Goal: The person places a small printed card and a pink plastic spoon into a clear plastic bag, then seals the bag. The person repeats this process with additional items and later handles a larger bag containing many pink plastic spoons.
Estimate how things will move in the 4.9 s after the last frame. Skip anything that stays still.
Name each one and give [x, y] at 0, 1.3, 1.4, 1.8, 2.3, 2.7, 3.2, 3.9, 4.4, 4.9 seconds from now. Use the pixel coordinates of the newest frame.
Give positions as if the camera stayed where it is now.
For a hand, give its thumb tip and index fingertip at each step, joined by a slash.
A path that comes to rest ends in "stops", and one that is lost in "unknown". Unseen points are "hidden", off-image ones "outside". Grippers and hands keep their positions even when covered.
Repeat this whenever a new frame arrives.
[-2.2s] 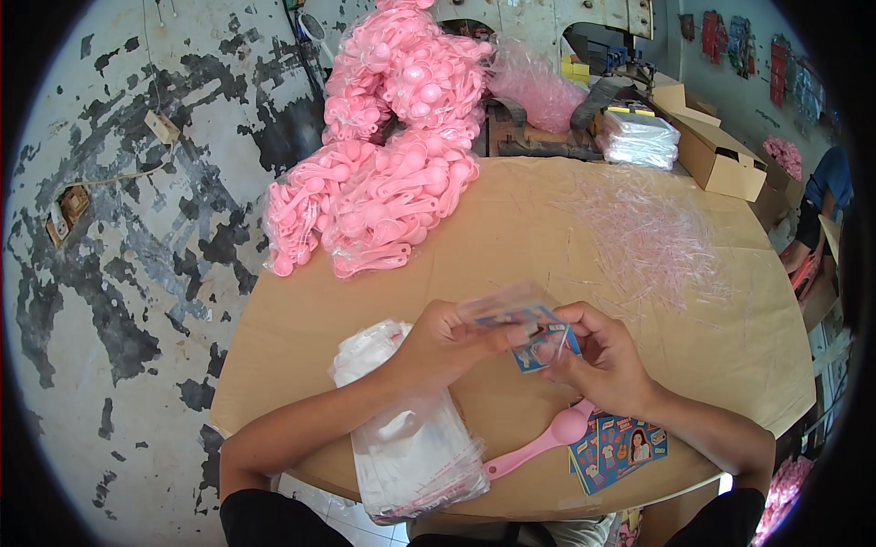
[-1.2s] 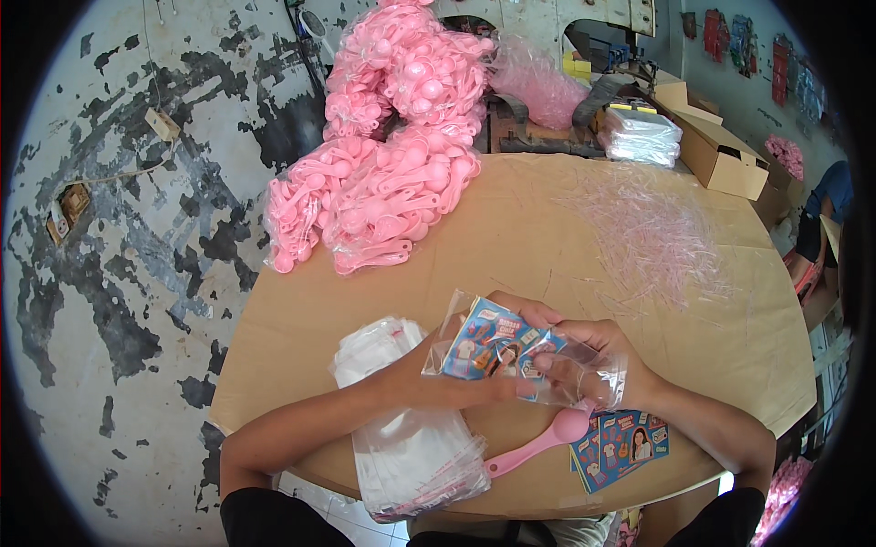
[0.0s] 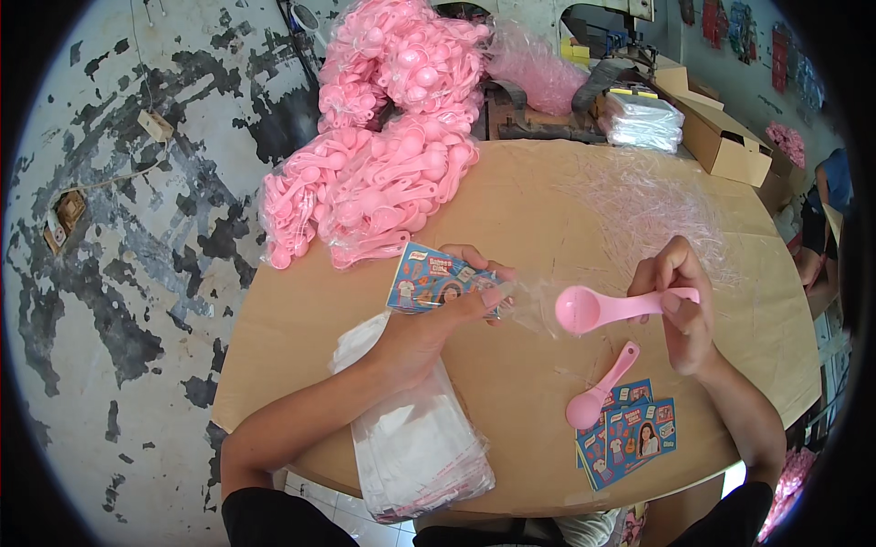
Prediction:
blue printed card with yellow back: [441, 283] [457, 300] [455, 298] [449, 298] [594, 233] [499, 325] [489, 324] [492, 366] [497, 374] [503, 381]
clear plastic bag: [472, 290] [498, 293] [497, 291] [483, 303] [605, 229] [502, 306] [486, 290] [496, 327] [500, 343] [509, 346]
pink plastic spoon: [623, 306] [626, 264] [611, 279] [535, 322] [595, 234] [497, 321] [475, 304] [517, 318] [520, 322] [522, 331]
left hand: [489, 295]/[481, 263] [514, 332]/[500, 251] [514, 334]/[502, 253] [515, 336]/[500, 266] [505, 287]/[473, 230] [535, 354]/[493, 236] [497, 339]/[496, 249] [474, 269]/[513, 258] [484, 283]/[491, 241] [499, 296]/[507, 244]
right hand: [656, 293]/[658, 276] [658, 241]/[661, 240] [647, 249]/[649, 249] [585, 342]/[571, 306] [650, 186]/[651, 175] [521, 262]/[528, 255] [517, 211]/[519, 191] [530, 246]/[533, 240] [514, 267]/[508, 247] [570, 197]/[578, 192]

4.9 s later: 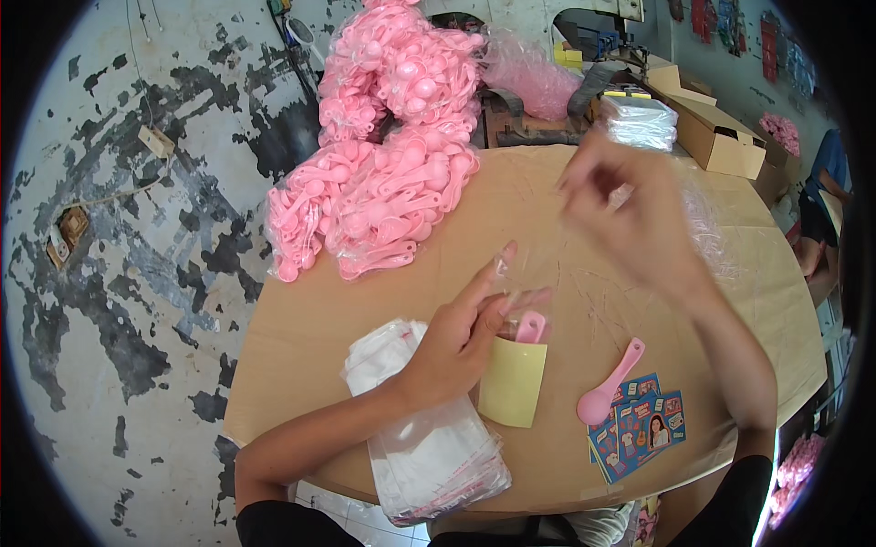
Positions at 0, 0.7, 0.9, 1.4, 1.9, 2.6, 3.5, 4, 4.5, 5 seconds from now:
blue printed card with yellow back: [512, 382] [503, 364] [503, 355] [501, 352] [537, 371] [528, 371] [534, 365] [722, 435] hidden hidden
clear plastic bag: [516, 347] [501, 331] [499, 319] [500, 324] [535, 354] [529, 360] [537, 351] [721, 427] hidden hidden
pink plastic spoon: [528, 332] [505, 313] [503, 296] [501, 300] [537, 315] [535, 321] [545, 312] hidden hidden hidden
left hand: [504, 300]/[510, 250] [473, 269]/[498, 256] [466, 261]/[496, 252] [484, 268]/[499, 248] [523, 306]/[540, 282] [493, 319]/[518, 312] [529, 345]/[517, 309] [477, 259]/[500, 259] [463, 259]/[496, 261] [511, 321]/[516, 332]
right hand: [568, 202]/[576, 197] [572, 211]/[546, 198] [525, 309]/[517, 292] [515, 302]/[494, 287] [554, 305]/[532, 291] [578, 323]/[554, 318] [571, 331]/[550, 294] [741, 402]/[721, 383] [488, 431]/[514, 420] [513, 394]/[520, 391]

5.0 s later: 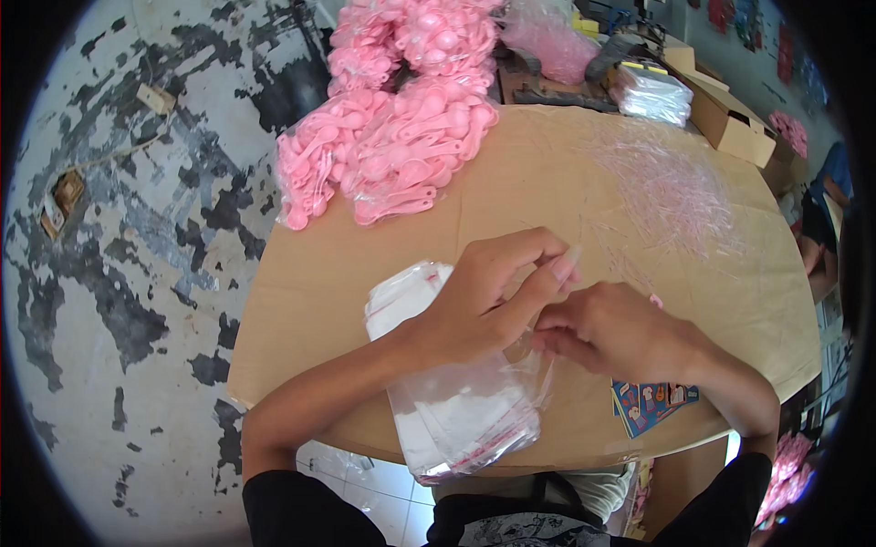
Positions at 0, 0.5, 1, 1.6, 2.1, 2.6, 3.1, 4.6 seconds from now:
pink plastic spoon: [656, 301] [656, 301] [656, 301] [656, 301] [656, 301] hidden hidden [683, 238]
blue printed card with yellow back: [662, 397] [662, 397] [662, 385] [639, 292] [583, 307] [573, 267] [545, 293] [535, 275]
clear plastic bag: [500, 376] [589, 262] [546, 263] [539, 253] [544, 252] [570, 265] [561, 287] [542, 273]
left hand: [560, 258]/[559, 272] [585, 345]/[588, 313] [551, 251]/[560, 241] [546, 238]/[558, 233] [565, 257]/[567, 230] [594, 290]/[592, 229] [593, 320]/[596, 254] [577, 286]/[572, 248]
right hand: [548, 340]/[552, 339] [634, 257]/[626, 268] [656, 378]/[658, 355] [649, 304]/[640, 303] [599, 309]/[584, 297] [594, 308]/[577, 297] [608, 315]/[604, 329] [686, 249]/[678, 244]

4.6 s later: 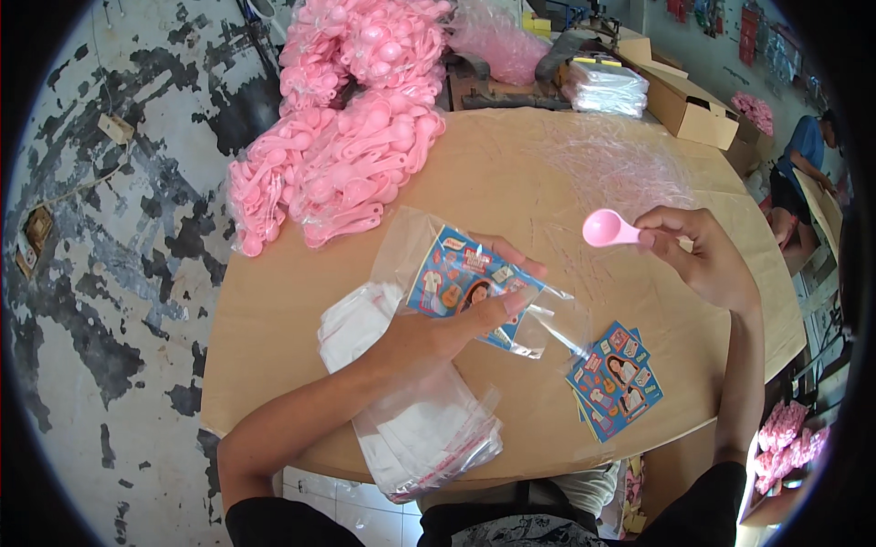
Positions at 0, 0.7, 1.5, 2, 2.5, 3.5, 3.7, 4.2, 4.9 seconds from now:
pink plastic spoon: [630, 234] [593, 295] [581, 271] [583, 241] [573, 272] [558, 289] [564, 287] [556, 300] [556, 314]
blue printed card with yellow back: [472, 289] [457, 274] [458, 262] [452, 255] [451, 257] [465, 272] [466, 272] [471, 278] [484, 294]
clear plastic bag: [476, 287] [460, 276] [462, 262] [464, 256] [459, 258] [473, 273] [473, 274] [476, 279] [488, 293]
left hand: [514, 297]/[508, 258] [490, 264]/[484, 227] [500, 274]/[475, 221] [498, 276]/[464, 211] [500, 272]/[464, 212] [524, 306]/[488, 229] [527, 306]/[498, 234] [523, 306]/[502, 240] [538, 328]/[531, 274]
right hand: [638, 242]/[630, 238] [615, 281]/[607, 290] [619, 250]/[596, 273] [628, 230]/[599, 252] [615, 245]/[596, 271] [578, 297]/[570, 285] [583, 293]/[577, 284] [585, 343]/[569, 302] [559, 337]/[558, 323]

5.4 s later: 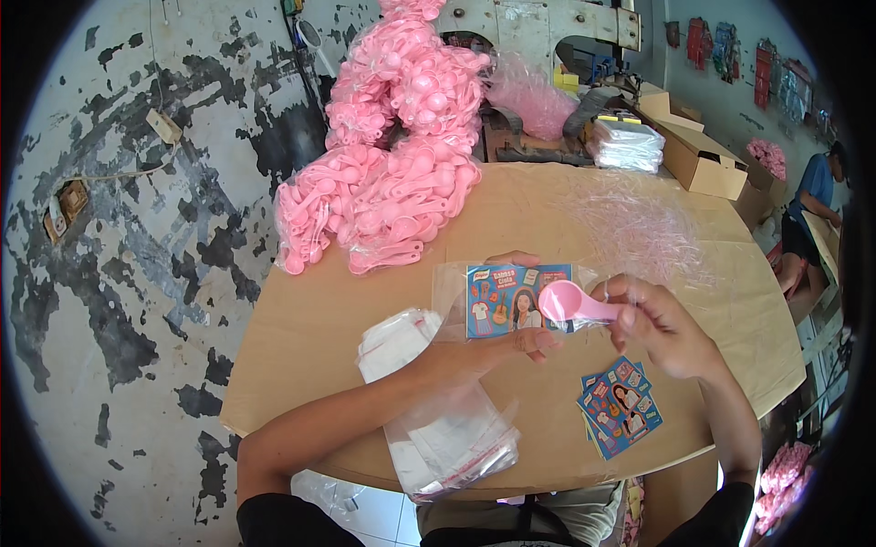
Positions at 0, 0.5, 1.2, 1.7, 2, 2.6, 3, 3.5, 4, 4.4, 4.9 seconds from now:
pink plastic spoon: [586, 308] [573, 302] [602, 247] [587, 289] [514, 311] [522, 320] [524, 330] [520, 321] [521, 321] [527, 328] [530, 333]
blue printed card with yellow back: [517, 301] [505, 290] [573, 260] [587, 289] [537, 340] [533, 368] [535, 380] [530, 371] [531, 372] [535, 380] [534, 386]
clear plastic bag: [520, 301] [506, 292] [584, 255] [589, 274] [526, 311] [532, 335] [534, 354] [530, 339] [532, 347] [536, 354] [535, 364]
left hand: [552, 333]/[534, 261] [544, 319]/[517, 245] [508, 285]/[497, 242] [544, 333]/[525, 257] [556, 346]/[555, 292] [525, 288]/[545, 285] [531, 290]/[550, 306] [518, 281]/[544, 287] [516, 285]/[533, 271] [517, 297]/[532, 279] [521, 305]/[535, 288]
right hand: [607, 317]/[597, 300] [591, 302]/[589, 291] [634, 215]/[645, 218] [587, 234]/[599, 243] [548, 257]/[543, 243] [554, 277]/[553, 272] [547, 287]/[542, 286] [550, 265]/[544, 260] [542, 283]/[537, 267] [545, 285]/[541, 269] [549, 290]/[556, 281]

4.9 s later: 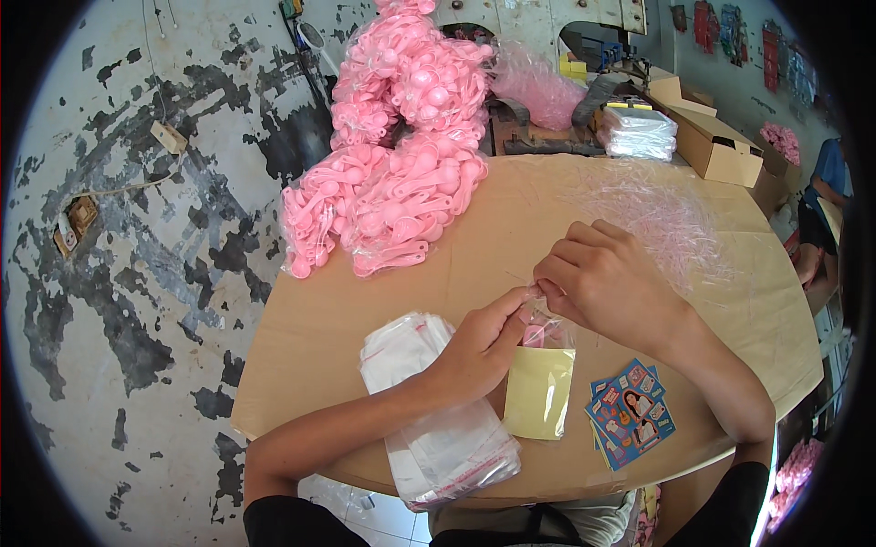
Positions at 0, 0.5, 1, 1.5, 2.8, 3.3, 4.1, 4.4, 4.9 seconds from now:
pink plastic spoon: [535, 336] [522, 310] [522, 306] [517, 294] [533, 299] [542, 317] [545, 296] [553, 304] [547, 306]
blue printed card with yellow back: [539, 392] [539, 359] [534, 356] [527, 345] [552, 350] [536, 370] [553, 349] [559, 358] [564, 358]
clear plastic bag: [541, 369] [534, 324] [533, 319] [526, 307] [551, 339] [537, 359] [552, 337] [559, 348] [564, 348]
left hand: [526, 308]/[541, 288] [507, 281]/[523, 262] [511, 283]/[532, 280] [499, 270]/[519, 263] [524, 294]/[535, 285] [530, 310]/[541, 315] [527, 298]/[540, 295] [530, 304]/[546, 310] [548, 326]/[544, 313]
right hand: [555, 291]/[561, 282] [655, 183]/[658, 178] [641, 219]/[623, 207] [553, 299]/[548, 283] [570, 291]/[545, 278] [559, 316]/[541, 306] [591, 299]/[567, 298] [600, 311]/[580, 315] [606, 306]/[586, 313]

